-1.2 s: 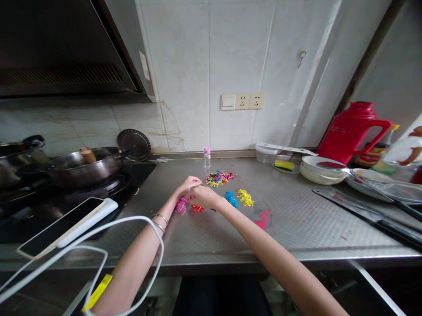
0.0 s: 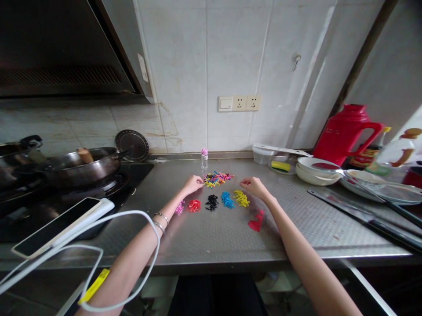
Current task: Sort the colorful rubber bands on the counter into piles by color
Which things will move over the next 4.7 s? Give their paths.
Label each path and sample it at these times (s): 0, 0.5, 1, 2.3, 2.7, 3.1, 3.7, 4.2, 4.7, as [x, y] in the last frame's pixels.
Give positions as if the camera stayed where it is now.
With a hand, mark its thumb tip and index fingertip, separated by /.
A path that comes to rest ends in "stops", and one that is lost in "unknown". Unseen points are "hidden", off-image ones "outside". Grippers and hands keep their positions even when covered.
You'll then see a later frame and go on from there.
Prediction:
left hand: [204, 185]/[205, 185] [211, 183]/[212, 184] [231, 181]/[231, 182] [185, 180]/[186, 181] [185, 180]/[184, 183] [184, 180]/[185, 182] [184, 180]/[185, 182] [186, 180]/[187, 182] [216, 189]/[216, 182]
right hand: [242, 185]/[241, 185] [243, 186]/[241, 187] [243, 186]/[242, 186] [240, 187]/[238, 186] [230, 183]/[227, 181] [224, 182]/[226, 183] [229, 182]/[230, 182] [232, 182]/[232, 182] [219, 182]/[218, 183]

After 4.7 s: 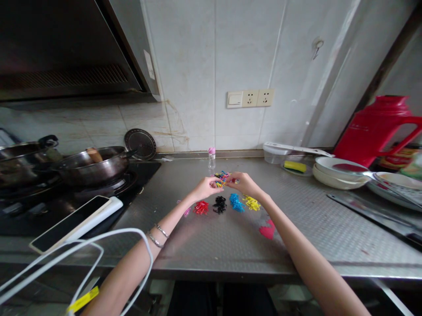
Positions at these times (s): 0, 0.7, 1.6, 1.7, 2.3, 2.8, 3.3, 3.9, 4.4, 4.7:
left hand: [224, 190]/[224, 183] [212, 188]/[212, 188] [201, 196]/[203, 196] [203, 194]/[204, 194] [205, 188]/[206, 190] [215, 184]/[215, 182] [222, 186]/[225, 186] [221, 179]/[221, 180] [205, 182]/[203, 183] [198, 189]/[197, 190]
right hand: [227, 184]/[226, 184] [238, 182]/[236, 183] [248, 184]/[245, 184] [243, 184]/[241, 182] [241, 183]/[237, 180] [251, 188]/[246, 186] [250, 186]/[246, 187] [248, 185]/[245, 186] [242, 184]/[237, 184] [241, 186]/[236, 185]

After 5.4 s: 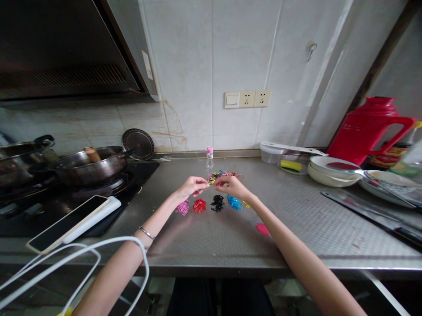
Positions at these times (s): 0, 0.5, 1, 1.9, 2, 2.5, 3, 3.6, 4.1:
yellow rubber band: [212, 183] [213, 186] [239, 185] hidden hidden hidden hidden hidden hidden
yellow rubber band: hidden hidden hidden hidden [211, 181] [210, 178] [218, 181] [220, 182] [242, 189]
black rubber band: hidden hidden hidden hidden hidden hidden hidden [230, 176] [238, 171]
left hand: [209, 186]/[209, 187] [213, 188]/[213, 189] [209, 184]/[209, 185] [211, 183]/[212, 184] [210, 182]/[211, 184] [211, 179]/[211, 180] [219, 182]/[219, 183] [220, 183]/[220, 183] [239, 190]/[243, 188]
right hand: [215, 189]/[213, 186] [215, 189]/[213, 190] [240, 184]/[239, 185] [250, 183]/[248, 184] [250, 183]/[248, 184] [245, 183]/[243, 184] [222, 187]/[219, 180] [230, 179]/[229, 180] [240, 174]/[239, 174]

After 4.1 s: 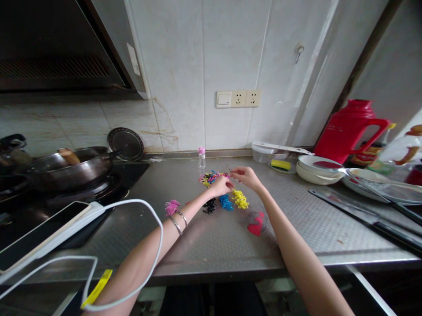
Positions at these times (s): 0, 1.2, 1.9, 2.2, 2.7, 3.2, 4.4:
black rubber band: [229, 172] [212, 196] hidden hidden hidden hidden hidden
left hand: [231, 191]/[234, 189] [203, 183]/[205, 182] [204, 183]/[204, 185] [203, 180]/[203, 181] [205, 186]/[205, 186] [206, 185]/[206, 186] [202, 180]/[203, 180]
right hand: [231, 174]/[231, 175] [217, 194]/[212, 195] [222, 187]/[218, 187] [223, 185]/[219, 186] [209, 190]/[210, 193] [219, 181]/[219, 185] [241, 184]/[238, 185]

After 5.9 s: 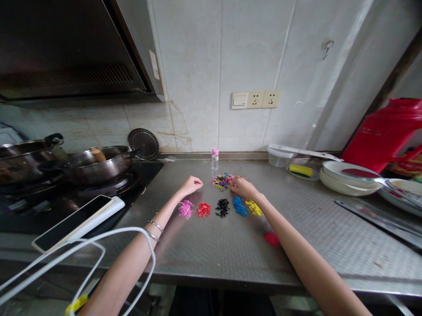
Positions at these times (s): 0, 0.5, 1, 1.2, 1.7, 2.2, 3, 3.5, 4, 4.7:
yellow rubber band: [230, 183] [251, 190] hidden hidden hidden hidden hidden hidden hidden hidden
yellow rubber band: hidden hidden [218, 186] [217, 184] [212, 183] [252, 196] hidden hidden hidden hidden
red rubber band: hidden hidden hidden hidden hidden hidden hidden [237, 185] [222, 182] [203, 193]
left hand: [202, 186]/[204, 186] [209, 188]/[210, 189] [218, 187]/[218, 188] [217, 185]/[217, 186] [212, 183]/[212, 185] [253, 197]/[253, 197] [217, 182]/[218, 184] [207, 178]/[208, 180] [200, 177]/[201, 179] [205, 183]/[207, 185]
right hand: [233, 187]/[232, 188] [253, 188]/[250, 189] [252, 184]/[249, 186] [252, 183]/[249, 184] [238, 184]/[235, 184] [249, 180]/[246, 179] [239, 187]/[239, 186] [237, 185]/[238, 186] [223, 183]/[222, 185] [206, 196]/[201, 194]

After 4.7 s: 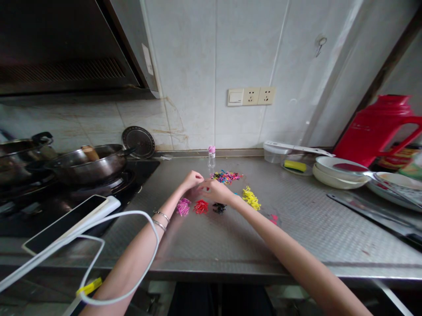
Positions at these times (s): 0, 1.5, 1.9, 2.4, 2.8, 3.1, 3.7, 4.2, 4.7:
yellow rubber band: hidden hidden hidden [226, 178] [223, 181] [223, 181] [244, 184] [249, 189] hidden
left hand: [202, 181]/[204, 182] [214, 183]/[215, 184] [213, 182]/[214, 184] [216, 178]/[216, 178] [222, 182]/[222, 182] [222, 182]/[222, 183] [210, 184]/[211, 184] stops
right hand: [203, 193]/[199, 191] [236, 181]/[233, 181] [236, 181]/[233, 181] [230, 180]/[227, 178] [223, 184]/[219, 182] [226, 184]/[222, 185] [246, 184]/[243, 184] [253, 187]/[250, 188] [251, 183]/[250, 184]

